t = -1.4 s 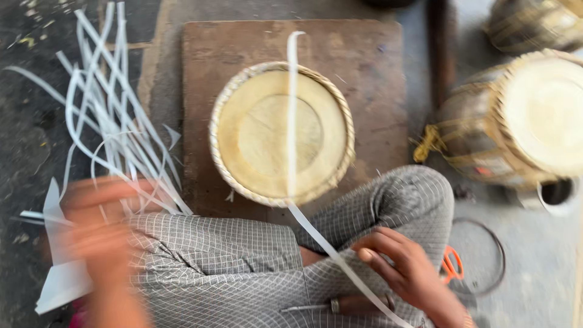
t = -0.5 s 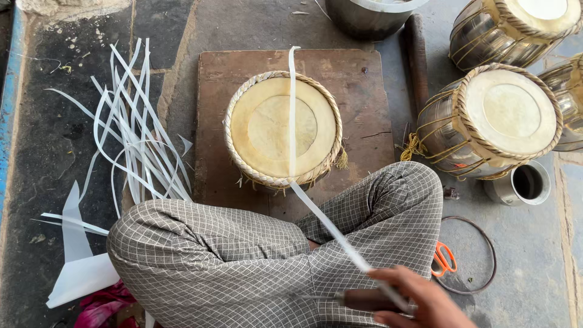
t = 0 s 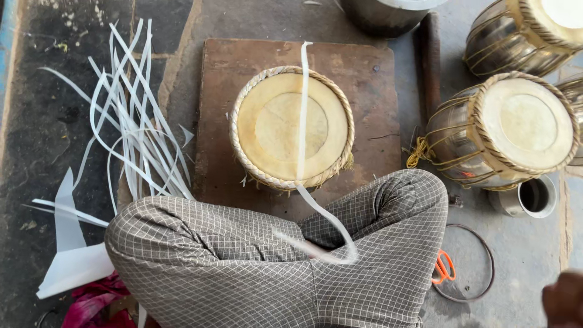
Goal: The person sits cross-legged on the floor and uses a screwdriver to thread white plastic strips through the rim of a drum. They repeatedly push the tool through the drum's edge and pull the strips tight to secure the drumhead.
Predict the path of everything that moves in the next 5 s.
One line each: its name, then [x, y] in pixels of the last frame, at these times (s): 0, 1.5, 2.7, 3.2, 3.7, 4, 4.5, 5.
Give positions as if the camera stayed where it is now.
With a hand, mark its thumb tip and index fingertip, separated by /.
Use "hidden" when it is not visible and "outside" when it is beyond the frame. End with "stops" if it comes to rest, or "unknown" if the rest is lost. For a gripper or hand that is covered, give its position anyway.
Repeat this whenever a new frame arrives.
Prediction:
steel tabla drum with cream head: [292, 129] [294, 125] [283, 120] [292, 131] stops
wooden-handled screwdriver: hidden [379, 206] [338, 227] [331, 246] stops
white plastic strip: [300, 182] [300, 182] [300, 182] [300, 182] [323, 207] [329, 194] [306, 209] [313, 212]
left hand: [88, 274]/[80, 274] [309, 202]/[306, 190] [304, 191]/[299, 183] [303, 180]/[296, 167] [312, 192]/[315, 187] [296, 166]/[295, 157] [309, 220]/[314, 217] [331, 239]/[328, 228]
right hand: outside/[551, 238] [403, 233]/[379, 205] [342, 242]/[338, 217] [340, 244]/[326, 225] [326, 198]/[314, 202] [388, 270]/[372, 268] [321, 243]/[327, 234] [335, 241]/[333, 232]

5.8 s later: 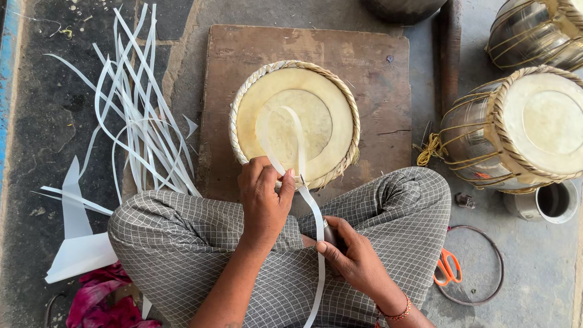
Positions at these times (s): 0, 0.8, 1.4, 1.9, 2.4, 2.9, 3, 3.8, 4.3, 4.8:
steel tabla drum with cream head: [294, 126] [291, 129] [293, 127] [297, 121] [296, 118] [299, 123] [301, 123] [299, 112] [300, 117] [308, 126]
wooden-handled screwdriver: [326, 233] [397, 293] [344, 280] [344, 280] [344, 280] [375, 304] [388, 259] [349, 143] [342, 161] [326, 175]
white plastic strip: [302, 182] [301, 192] [314, 201] [311, 210] [307, 220] [313, 156] [340, 33] [297, 56] [309, 70] [322, 84]
left hand: [293, 173]/[283, 176] [300, 187]/[295, 182] [294, 194]/[291, 181] [294, 192]/[294, 181] [292, 193]/[294, 182] [302, 122]/[282, 130] [302, 75]/[282, 99] [307, 95]/[302, 96] [307, 103]/[305, 107] [325, 133]/[322, 127]
right hand: [316, 245]/[319, 221] [393, 300]/[381, 285] [362, 240]/[366, 247] [320, 206]/[317, 216] [409, 197]/[388, 207] [395, 319]/[381, 305] [394, 290]/[379, 255] [353, 166]/[356, 131] [360, 169]/[340, 149] [327, 207]/[335, 175]

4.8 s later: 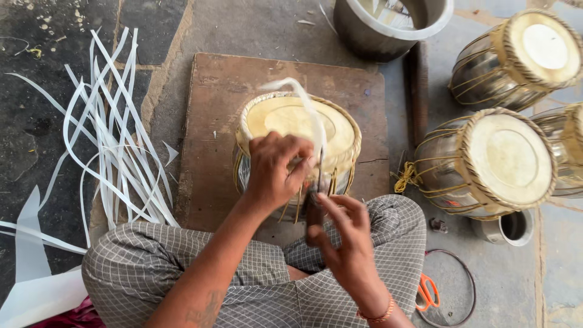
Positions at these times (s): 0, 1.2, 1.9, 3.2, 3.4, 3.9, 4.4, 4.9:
steel tabla drum with cream head: [297, 151] [310, 171] [312, 166] [309, 164] [310, 162] [300, 143] [315, 151] [298, 144]
wooden-handled screwdriver: [315, 200] [324, 237] [324, 237] [325, 236] [325, 233] [346, 249] [366, 311] [366, 311]
white plastic strip: [310, 111] [340, 191] [336, 189] [320, 198] [317, 198] [315, 112] [325, 157] [309, 146]
left hand: [313, 158]/[310, 153] [319, 193]/[308, 194] [332, 224]/[324, 210] [332, 217]/[324, 208] [332, 211]/[324, 201] [316, 132]/[311, 124] [329, 180]/[336, 157] [314, 167]/[308, 147]
right hand: [316, 230]/[324, 200] [445, 273]/[428, 250] [340, 217]/[341, 208] [317, 249]/[332, 231] [310, 242]/[326, 219] [339, 269]/[341, 246] [329, 197]/[337, 188] [316, 172]/[330, 169]

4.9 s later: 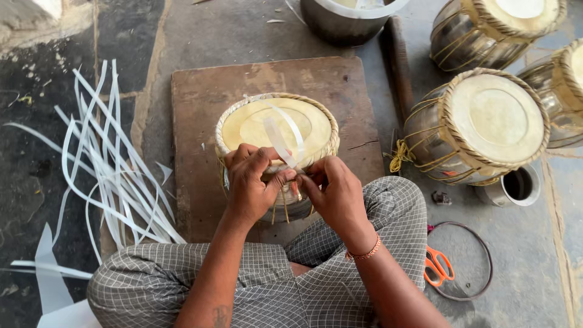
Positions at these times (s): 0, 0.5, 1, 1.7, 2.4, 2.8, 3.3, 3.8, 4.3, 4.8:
wooden-handled screwdriver: [361, 310] [361, 310] [361, 310] [361, 310] [346, 215] [345, 209] [343, 206] [345, 207] [341, 206] [332, 200]
white plastic strip: [289, 155] [291, 168] [300, 163] [304, 186] [300, 184] [307, 188] [309, 189] [309, 190] [311, 192] [298, 189]
left hand: [297, 174]/[287, 156] [287, 168]/[274, 151] [296, 174]/[291, 168] [300, 178]/[290, 165] [297, 163]/[287, 159] [314, 176]/[289, 154] [318, 179]/[290, 161] [320, 182]/[289, 159] [324, 187]/[287, 164] [315, 175]/[277, 166]
right hand: [300, 179]/[313, 173] [335, 243]/[339, 242] [297, 181]/[309, 178] [358, 295]/[370, 272] [351, 234]/[351, 202] [355, 229]/[352, 199] [353, 225]/[345, 197] [361, 227]/[355, 197] [355, 226]/[348, 196] [346, 210]/[344, 184]

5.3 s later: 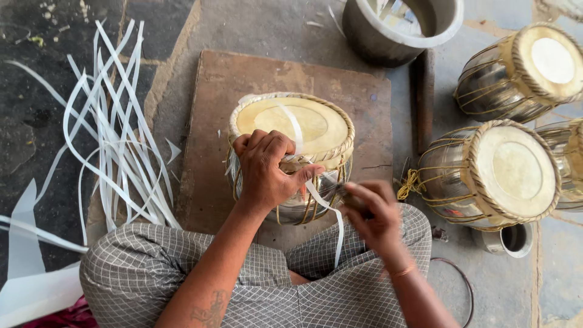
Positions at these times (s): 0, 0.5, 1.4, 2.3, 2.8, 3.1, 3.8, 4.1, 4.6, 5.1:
steel tabla drum with cream head: [291, 156] [288, 156] [292, 153] [310, 155] [310, 159] [308, 159] [309, 158] [308, 158] [307, 158] [303, 145]
wooden-handled screwdriver: [346, 194] [320, 209] [336, 240] [336, 240] [336, 240] [336, 240] [332, 231] [330, 229] [331, 228] [340, 200]
white plastic strip: [308, 184] [309, 173] [344, 199] [317, 183] [312, 191] [303, 189] [308, 183] [306, 185] [311, 187] [314, 149]
left hand: [325, 173]/[291, 159] [309, 157]/[301, 151] [307, 168]/[303, 164] [333, 195]/[334, 184] [336, 212]/[333, 191] [329, 199]/[326, 191] [324, 196]/[316, 190] [323, 196]/[314, 192] [332, 199]/[326, 189] [323, 147]/[314, 133]
right hand: [348, 205]/[355, 180] [311, 234]/[322, 197] [427, 276]/[411, 271] [336, 206]/[336, 204] [331, 204]/[333, 197] [329, 200]/[335, 200] [314, 237]/[325, 222] [314, 237]/[324, 221] [308, 233]/[324, 217] [308, 198]/[320, 179]

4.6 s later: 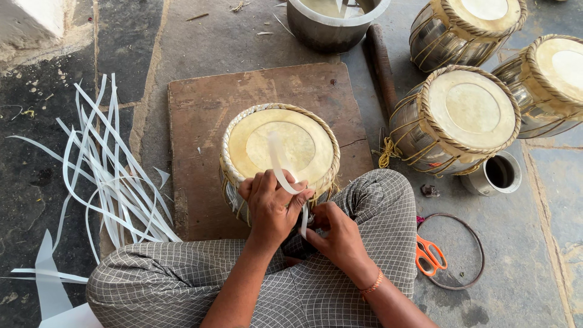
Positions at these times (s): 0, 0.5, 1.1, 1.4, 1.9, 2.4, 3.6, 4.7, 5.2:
steel tabla drum with cream head: [280, 163] [275, 152] [266, 149] [265, 148] [267, 148] [266, 144] [268, 136] [273, 153] [269, 157]
wooden-handled screwdriver: [315, 220] [309, 190] hidden hidden hidden hidden hidden [311, 315] [352, 208]
white plastic strip: [291, 188] [286, 153] [289, 160] [289, 162] [294, 164] [301, 155] [348, 190] [318, 212] [313, 219]
left hand: [312, 194]/[305, 186] [293, 148]/[282, 139] [286, 159]/[282, 146] [283, 159]/[283, 146] [285, 158]/[269, 137] [285, 148]/[278, 140] [286, 150]/[285, 149] [293, 182]/[288, 164] [291, 203]/[278, 202]
right hand: [305, 232]/[316, 213] [294, 200]/[300, 179] [320, 205]/[320, 199] [300, 199]/[310, 197] [297, 167]/[304, 157] [315, 163]/[331, 166] [291, 179]/[298, 177] [351, 303]/[349, 289] [382, 221]/[364, 188]

